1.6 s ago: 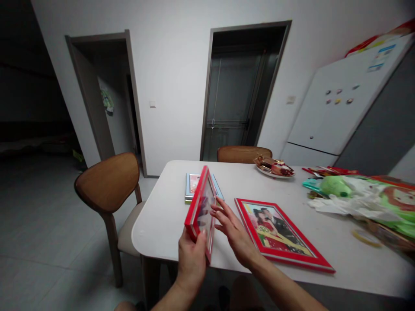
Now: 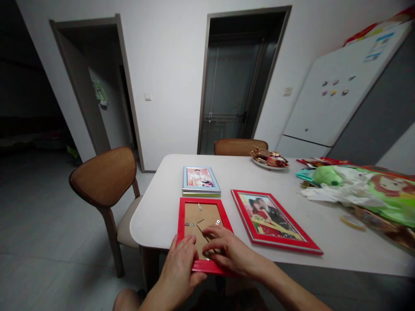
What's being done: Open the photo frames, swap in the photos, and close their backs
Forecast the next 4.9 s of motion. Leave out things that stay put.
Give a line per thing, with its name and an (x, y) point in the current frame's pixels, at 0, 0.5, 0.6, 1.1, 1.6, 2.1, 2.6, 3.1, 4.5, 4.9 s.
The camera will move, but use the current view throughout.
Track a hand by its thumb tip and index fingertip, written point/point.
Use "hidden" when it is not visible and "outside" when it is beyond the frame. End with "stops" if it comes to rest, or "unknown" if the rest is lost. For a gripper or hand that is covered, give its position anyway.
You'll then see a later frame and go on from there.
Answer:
brown backing board of red frame: (205, 230) (206, 231) (206, 231) (203, 234) (203, 232) (203, 228) (157, 224) (150, 224) stops
purple wedding photo with cream paper back: hidden hidden hidden hidden hidden hidden (208, 231) (211, 226) (180, 227) (181, 206)
left hand: (202, 277)/(201, 260) (201, 279)/(202, 251) (201, 278)/(203, 253) (201, 278)/(201, 260) (200, 279)/(200, 256) (197, 250)/(191, 223) (148, 226)/(148, 216) (185, 234)/(183, 215) (172, 248)/(173, 228) (179, 230)/(183, 208)
right hand: (214, 252)/(205, 251) (195, 228)/(192, 228) (190, 225)/(189, 226) (197, 212)/(195, 211) (212, 243)/(207, 228) (214, 234)/(207, 219) (225, 225)/(224, 211) (231, 219)/(230, 201) (203, 221)/(202, 207) (192, 203)/(197, 187)

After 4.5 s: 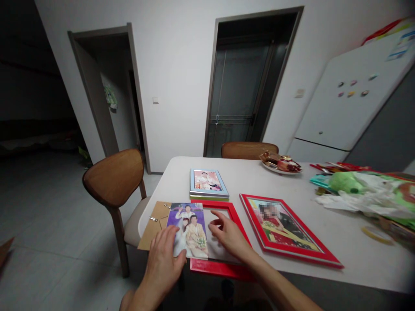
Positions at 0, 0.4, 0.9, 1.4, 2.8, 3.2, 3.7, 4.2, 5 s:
red frame for purple wedding photo: (220, 238) (220, 238) (220, 238) (220, 238) (220, 238) (220, 238) (214, 231) stops
brown backing board of red frame: (158, 225) (158, 225) (158, 225) (158, 225) (165, 225) (198, 228) (215, 230) (216, 230) (213, 230)
purple wedding photo with cream paper back: (187, 230) (190, 209) (219, 230) (219, 231) (219, 234) (219, 234) hidden hidden hidden
left hand: (180, 251)/(181, 231) (188, 233)/(192, 212) (201, 234)/(193, 217) (207, 260)/(207, 237) (153, 249)/(155, 230) (190, 255)/(193, 232) (215, 259)/(213, 241) (212, 260)/(212, 246) (215, 276)/(208, 257)
right hand: (212, 225)/(210, 211) (201, 207)/(205, 191) (232, 221)/(226, 208) (230, 220)/(221, 209) (167, 256)/(169, 234) (220, 253)/(208, 231) (235, 254)/(225, 236) (229, 244)/(223, 235) (225, 234)/(220, 228)

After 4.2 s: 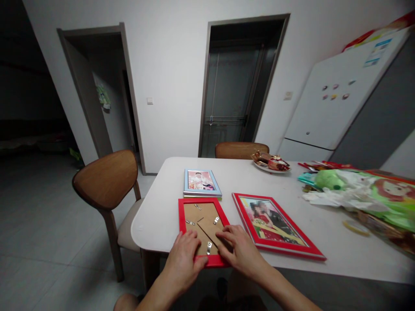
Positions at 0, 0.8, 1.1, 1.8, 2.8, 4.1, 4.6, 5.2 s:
red frame for purple wedding photo: (206, 230) (204, 230) (204, 229) (204, 229) (207, 233) (272, 218) (275, 220) (275, 220)
light blue photo frame: (202, 182) (202, 182) (202, 182) (202, 182) (202, 182) (202, 182) (200, 181) (201, 208)
pink photo with cream paper back: (201, 181) (201, 181) (201, 181) (201, 181) (201, 181) (201, 181) (200, 179) (201, 206)
left hand: (204, 259)/(204, 245) (207, 274)/(201, 255) (207, 272)/(201, 255) (205, 274)/(200, 259) (205, 275)/(210, 250) (248, 241)/(242, 221) (200, 224)/(199, 212) (205, 229)/(209, 220)
right hand: (220, 242)/(215, 234) (217, 233)/(212, 226) (213, 257)/(205, 257) (193, 226)/(187, 227) (216, 202)/(213, 202) (285, 212)/(281, 207) (204, 193)/(206, 188) (216, 223)/(216, 211)

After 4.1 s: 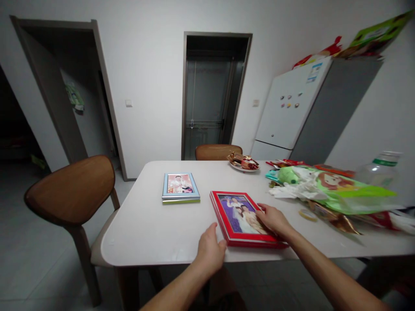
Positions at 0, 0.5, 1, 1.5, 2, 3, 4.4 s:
light blue photo frame: (180, 186) (178, 185) (178, 214) (161, 210) (178, 238) (183, 240) (182, 240)
brown backing board of blue frame: hidden hidden hidden (158, 212) (173, 236) (177, 238) (174, 239)
pink photo with cream paper back: (180, 184) (178, 184) (178, 211) hidden hidden hidden hidden
left hand: (222, 241)/(217, 222) (177, 230)/(176, 218) (182, 235)/(187, 225) (155, 221)/(153, 209) (166, 271)/(150, 238) (167, 286)/(167, 272) (164, 285)/(165, 270)
right hand: (254, 209)/(251, 204) (182, 197)/(184, 192) (192, 227)/(193, 215) (186, 214)/(184, 205) (182, 248)/(181, 226) (196, 224)/(192, 226) (179, 238)/(171, 226)

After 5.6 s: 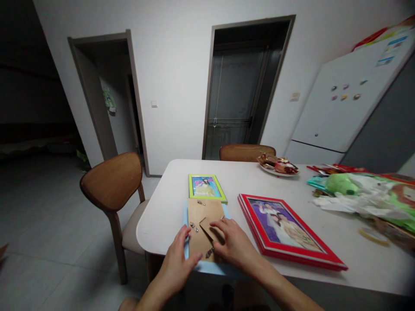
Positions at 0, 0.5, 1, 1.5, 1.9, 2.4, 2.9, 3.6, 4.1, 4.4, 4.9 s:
light blue photo frame: (211, 239) (211, 239) (210, 242) (218, 234) (216, 232) (216, 236) stops
brown backing board of blue frame: (208, 230) (192, 216) (157, 229) (155, 229) (155, 229) (155, 229) (155, 229) (155, 229) (155, 229) (155, 229) (159, 229)
pink photo with cream paper back: hidden hidden (210, 240) (214, 227) (186, 225) (183, 231) (180, 229) (216, 228) (213, 231) stops
left hand: (196, 256)/(193, 230) (177, 220)/(171, 213) (144, 227)/(143, 220) (202, 248)/(198, 224) (184, 231)/(182, 212) (168, 248)/(167, 238) (182, 260)/(187, 235) (201, 244)/(193, 223) (209, 269)/(210, 248) (211, 269)/(212, 252) (178, 262)/(180, 240)
right hand: (217, 241)/(208, 226) (216, 223)/(209, 213) (231, 238)/(227, 219) (231, 221)/(233, 204) (230, 223)/(231, 207) (232, 231)/(229, 221) (198, 229)/(196, 209) (227, 221)/(228, 207) (224, 222)/(221, 213) (223, 228)/(220, 220) (213, 242)/(208, 236)

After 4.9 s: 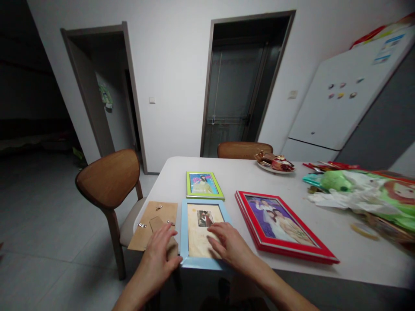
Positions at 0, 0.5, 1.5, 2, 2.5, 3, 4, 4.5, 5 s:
brown backing board of blue frame: (155, 225) (154, 223) (207, 229) (208, 228) (210, 229) (205, 227) (206, 229) (201, 231) (203, 232)
left hand: (175, 257)/(178, 236) (143, 245)/(143, 230) (201, 252)/(205, 240) (208, 274)/(207, 255) (208, 272)/(205, 251) (205, 273)/(203, 256) (205, 270)/(203, 254) (205, 274)/(204, 252) (204, 276)/(203, 255)
right hand: (210, 237)/(205, 232) (163, 248)/(162, 224) (228, 251)/(221, 237) (228, 230)/(223, 226) (227, 226)/(222, 227) (212, 246)/(208, 247) (189, 226)/(189, 229) (195, 220)/(193, 221) (198, 205)/(201, 205)

